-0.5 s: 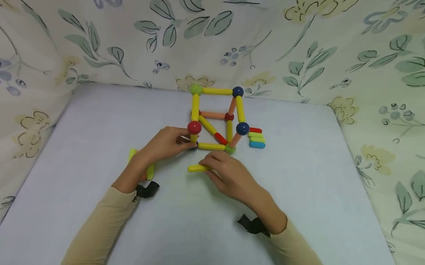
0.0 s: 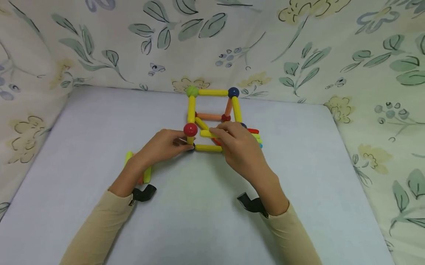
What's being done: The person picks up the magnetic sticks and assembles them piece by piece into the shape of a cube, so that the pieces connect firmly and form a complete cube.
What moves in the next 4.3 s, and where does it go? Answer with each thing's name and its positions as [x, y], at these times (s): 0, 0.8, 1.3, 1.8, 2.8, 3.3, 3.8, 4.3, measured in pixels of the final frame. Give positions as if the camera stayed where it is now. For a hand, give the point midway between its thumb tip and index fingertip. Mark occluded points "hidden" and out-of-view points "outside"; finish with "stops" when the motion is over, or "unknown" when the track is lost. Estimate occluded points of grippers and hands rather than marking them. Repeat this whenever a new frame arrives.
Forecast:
right hand: [214, 137] [210, 133] [213, 132] [222, 130] [225, 134] [226, 134] [227, 136] [249, 122]

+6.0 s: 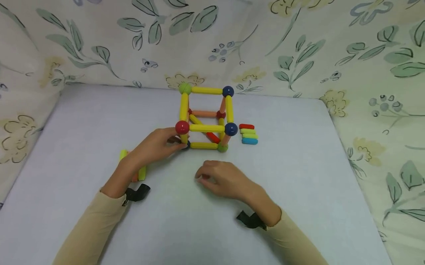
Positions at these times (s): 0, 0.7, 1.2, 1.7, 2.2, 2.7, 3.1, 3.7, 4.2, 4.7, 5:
long lime green magnetic stick: [142, 172] [140, 172] [152, 182] [184, 187] [205, 156] [204, 143] stops
right hand: [197, 182] [144, 176] [155, 179] [185, 187] [202, 157] [203, 141] [199, 141] [245, 143] [244, 150] [220, 147] [217, 142]

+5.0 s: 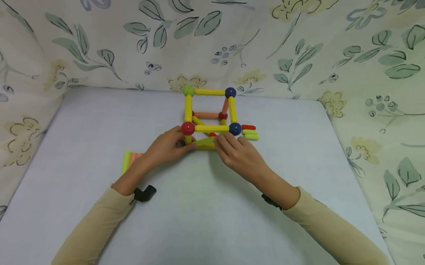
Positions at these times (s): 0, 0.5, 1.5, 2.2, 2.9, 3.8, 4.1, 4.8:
short blue magnetic stick: hidden hidden [215, 140] [226, 140] [223, 135] stops
right hand: [220, 142] [221, 140] [219, 141] [226, 139] [219, 134] [246, 134] [224, 162] [222, 162]

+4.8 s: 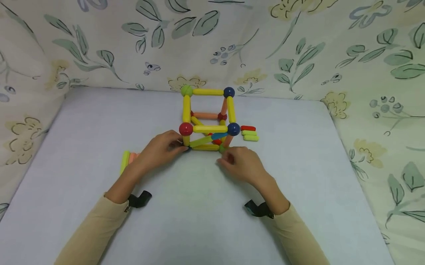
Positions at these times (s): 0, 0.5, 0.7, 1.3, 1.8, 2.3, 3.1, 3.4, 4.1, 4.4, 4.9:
magnetic stick cube frame: [208, 121] [208, 122] [207, 121] [208, 127] [210, 127] [212, 128] [212, 128] [212, 128] [211, 129] [208, 134] [212, 142]
long yellow magnetic stick: [210, 129] [210, 130] [210, 130] [220, 134] [222, 134] [226, 134] [227, 135] [227, 135] [228, 134] [229, 137] [235, 145]
long lime green magnetic stick: [201, 141] [201, 142] [201, 142] [211, 148] [213, 148] [217, 148] [219, 148] [219, 149] [222, 149] hidden hidden
short blue magnetic stick: [219, 135] [219, 136] [219, 136] [228, 137] [230, 137] [233, 137] [234, 137] [233, 137] [235, 135] [235, 137] hidden
long lime green magnetic stick: [125, 163] [125, 163] [125, 163] [125, 163] [109, 162] [141, 133] [195, 112] [197, 114] [195, 118] [191, 124] [194, 133]
left hand: [185, 148] [186, 149] [186, 149] [174, 157] [108, 163] [142, 132] [189, 118] [190, 119] [187, 124] [185, 132] [188, 143]
right hand: [220, 163] [223, 149] [223, 149] [229, 147] [230, 146] [233, 144] [234, 144] [234, 143] [235, 140] [234, 140] [239, 144]

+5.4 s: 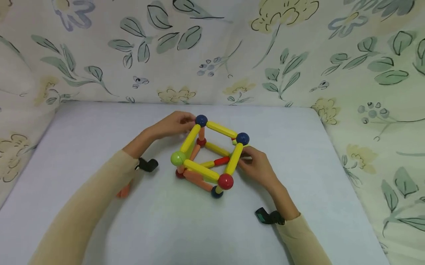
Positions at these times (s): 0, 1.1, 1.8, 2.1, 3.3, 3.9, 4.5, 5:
short red magnetic stick: hidden [216, 117] [196, 127] [197, 127] [185, 129] [191, 129] hidden hidden
left hand: [199, 128] [215, 120] [195, 131] [197, 132] [183, 127] [191, 132] [198, 136] [202, 137]

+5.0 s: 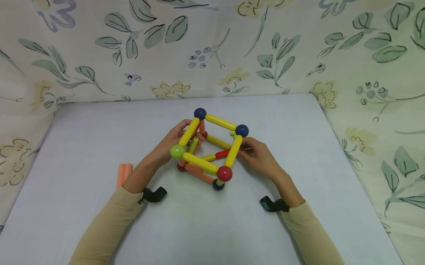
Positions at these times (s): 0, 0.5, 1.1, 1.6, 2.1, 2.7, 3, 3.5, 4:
long orange magnetic stick: [121, 174] [121, 174] [121, 174] [121, 174] [121, 174] [121, 174] [121, 174] [121, 174] [111, 176]
left hand: [197, 131] [197, 127] [197, 138] [194, 136] [196, 140] [196, 132] [195, 131] [153, 146] [123, 168]
right hand: [236, 149] [237, 149] [237, 149] [237, 148] [237, 148] [237, 148] [237, 148] [235, 147] [229, 144]

